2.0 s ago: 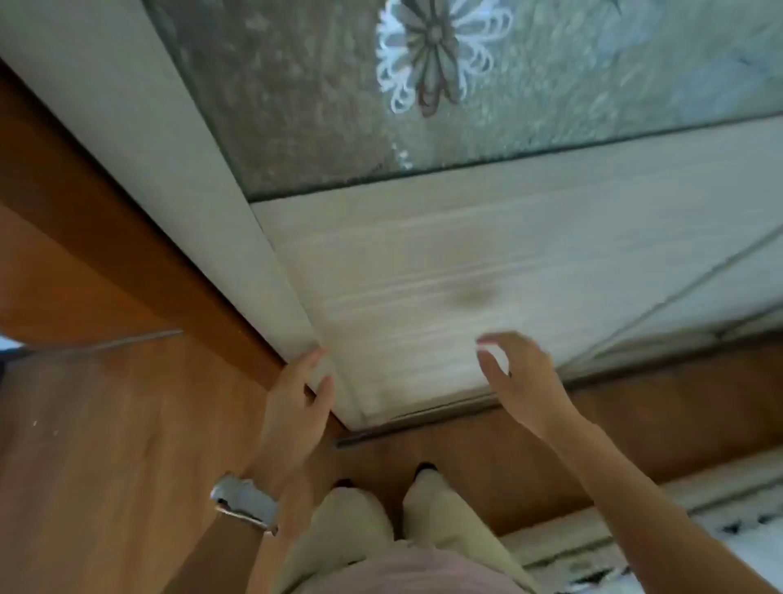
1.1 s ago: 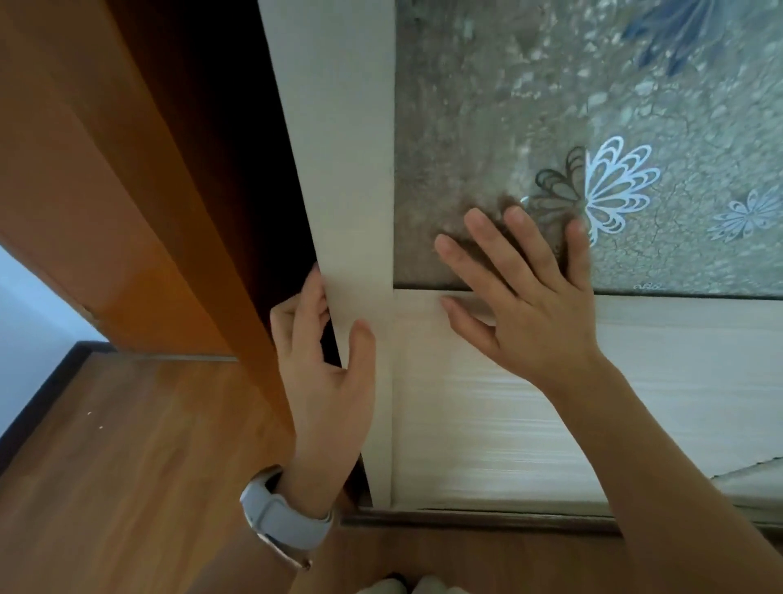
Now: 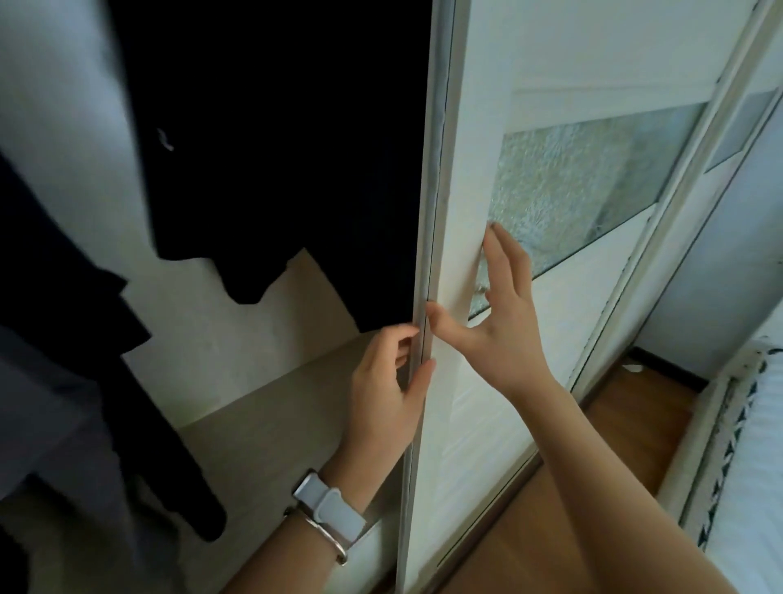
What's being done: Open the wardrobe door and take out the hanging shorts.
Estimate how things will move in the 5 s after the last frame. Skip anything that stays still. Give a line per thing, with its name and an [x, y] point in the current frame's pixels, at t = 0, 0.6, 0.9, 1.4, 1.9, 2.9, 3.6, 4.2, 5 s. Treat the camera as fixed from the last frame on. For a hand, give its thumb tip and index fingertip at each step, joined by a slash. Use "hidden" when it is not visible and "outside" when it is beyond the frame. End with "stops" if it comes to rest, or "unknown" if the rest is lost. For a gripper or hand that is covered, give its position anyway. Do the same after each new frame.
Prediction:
white sliding wardrobe door: [575, 202] [649, 158] [659, 140] [641, 136] [641, 136] hidden hidden hidden hidden
navy shorts on purple hanger: [288, 122] [288, 122] [288, 122] [288, 122] [350, 180] [212, 102] [15, 118] hidden hidden
black T-shirt on blue hanger: [55, 269] [55, 269] [55, 269] [55, 269] [55, 269] outside outside outside hidden
left hand: [437, 359]/[429, 335] [522, 299]/[511, 262] [527, 294]/[518, 257] [441, 311]/[448, 311] [261, 0]/outside outside unknown
right hand: [425, 303]/[478, 221] [520, 251]/[555, 194] [527, 246]/[560, 187] [444, 241]/[437, 211] outside outside outside unknown

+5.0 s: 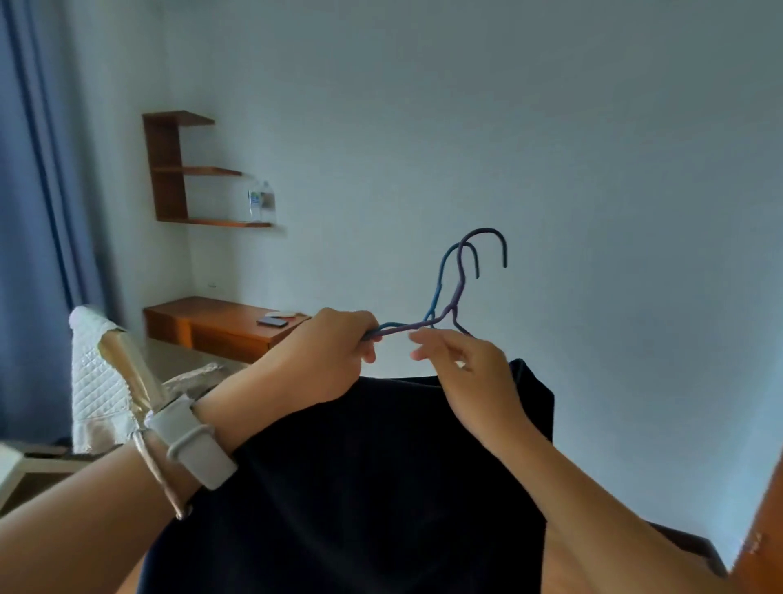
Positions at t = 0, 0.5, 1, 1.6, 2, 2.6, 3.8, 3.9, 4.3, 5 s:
navy shorts on purple hanger: [355, 496] [403, 366] [366, 348] [227, 353] [119, 375] outside outside outside outside outside
black T-shirt on blue hanger: [532, 398] [495, 328] [408, 303] [254, 288] [185, 362] outside outside outside outside outside
left hand: [366, 333]/[383, 344] [401, 290]/[410, 290] [342, 271]/[350, 278] [178, 282]/[172, 289] [80, 288]/[73, 293] outside outside outside outside [16, 493]/[11, 500]
right hand: [421, 331]/[401, 340] [442, 281]/[432, 270] [369, 271]/[360, 259] [205, 271]/[204, 271] [140, 272]/[116, 276] outside outside outside outside outside

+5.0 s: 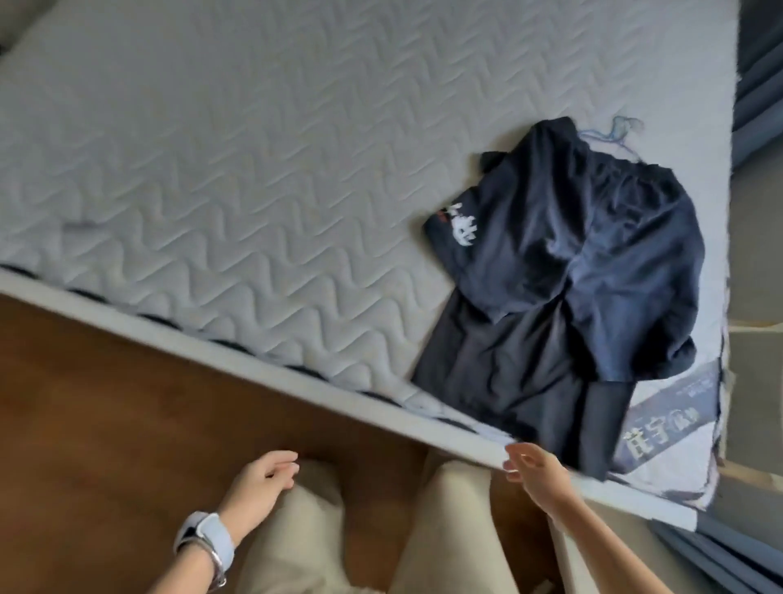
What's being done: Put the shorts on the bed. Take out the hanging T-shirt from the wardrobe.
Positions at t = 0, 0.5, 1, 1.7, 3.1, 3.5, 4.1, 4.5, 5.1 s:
left hand: [290, 471]/[300, 464] outside outside outside outside outside outside unknown
right hand: [513, 458]/[503, 457] [223, 470]/[218, 476] [20, 360]/[48, 363] outside unknown

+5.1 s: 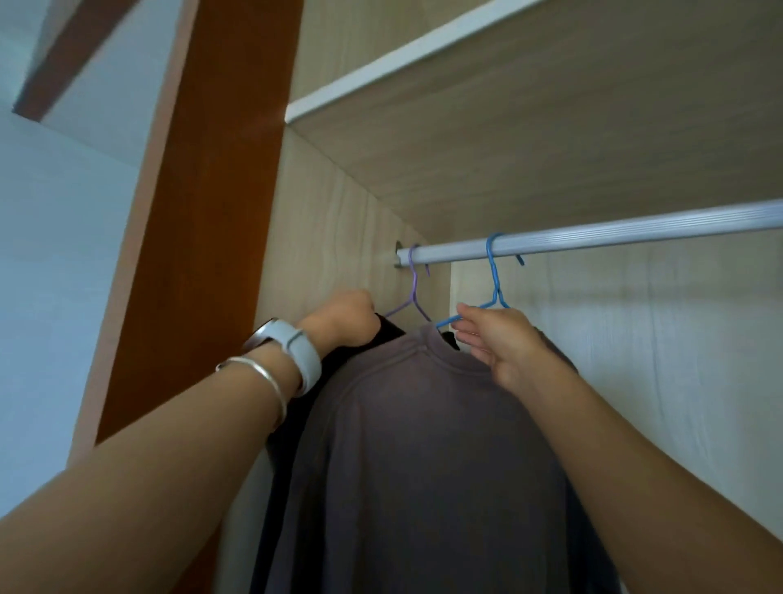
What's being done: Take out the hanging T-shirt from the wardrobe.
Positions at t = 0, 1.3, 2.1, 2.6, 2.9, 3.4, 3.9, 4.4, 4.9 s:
gray-brown T-shirt on blue hanger: [434, 478] [402, 494] hidden hidden hidden hidden hidden hidden hidden
black trousers on purple hanger: [294, 429] [234, 484] outside hidden hidden hidden hidden hidden hidden
left hand: [370, 315]/[366, 309] [402, 325]/[405, 337] unknown
right hand: [456, 307]/[451, 316] [430, 314]/[427, 326] unknown

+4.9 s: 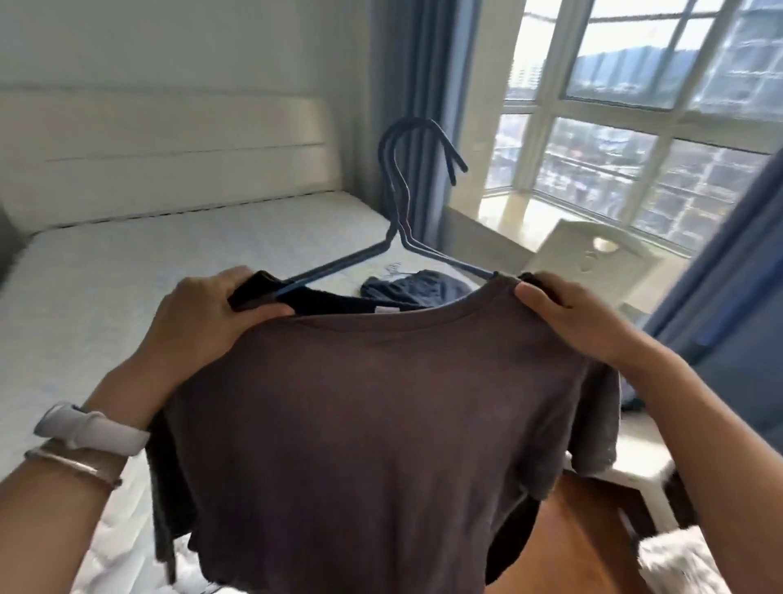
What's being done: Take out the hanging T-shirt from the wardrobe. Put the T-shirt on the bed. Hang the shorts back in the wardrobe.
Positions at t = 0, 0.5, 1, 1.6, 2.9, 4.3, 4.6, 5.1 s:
gray-brown T-shirt on blue hanger: [373, 447] [284, 294] [265, 270] [281, 339] [277, 369] stops
black trousers on purple hanger: [514, 533] [429, 360] [374, 314] [380, 355] [334, 425] stops
left hand: [300, 307]/[282, 300] [202, 201]/[181, 178] [186, 197]/[167, 193] [225, 293]/[226, 295] [333, 491]/[337, 499] [484, 368]/[484, 375] [471, 333]/[470, 335] [420, 302]/[397, 294]
right hand: [515, 284]/[509, 296] [356, 164]/[355, 165] [290, 169]/[294, 168] [294, 272]/[297, 268] [504, 501]/[499, 507] [596, 361]/[596, 365] [527, 306]/[525, 311] [425, 269]/[421, 270]

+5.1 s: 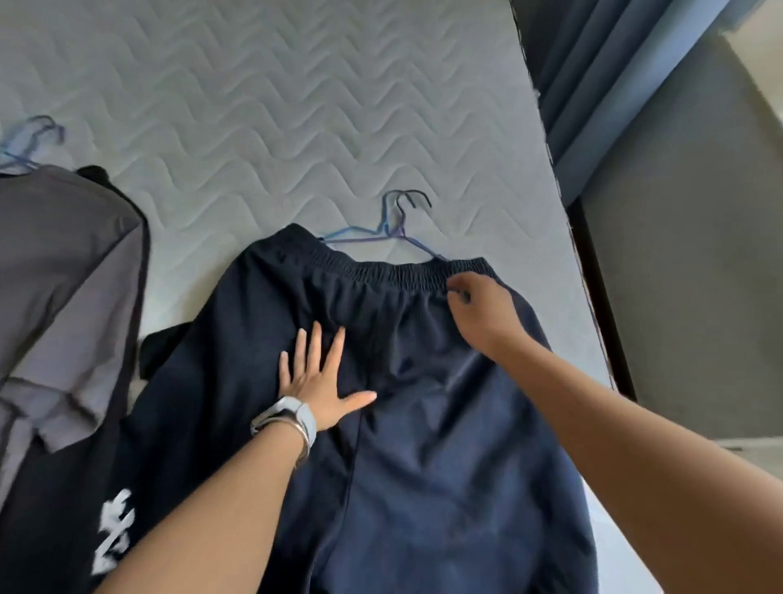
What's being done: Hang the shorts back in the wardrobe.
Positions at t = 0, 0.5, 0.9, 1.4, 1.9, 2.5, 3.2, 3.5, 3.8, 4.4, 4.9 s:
navy shorts on purple hanger: [379, 416] [383, 417] [380, 422] outside hidden hidden hidden hidden hidden hidden hidden
left hand: [378, 387]/[335, 321] [375, 373]/[339, 341] [308, 340]/[325, 325] unknown
right hand: [455, 290]/[450, 278] [424, 237]/[421, 244] [372, 292]/[374, 326] unknown

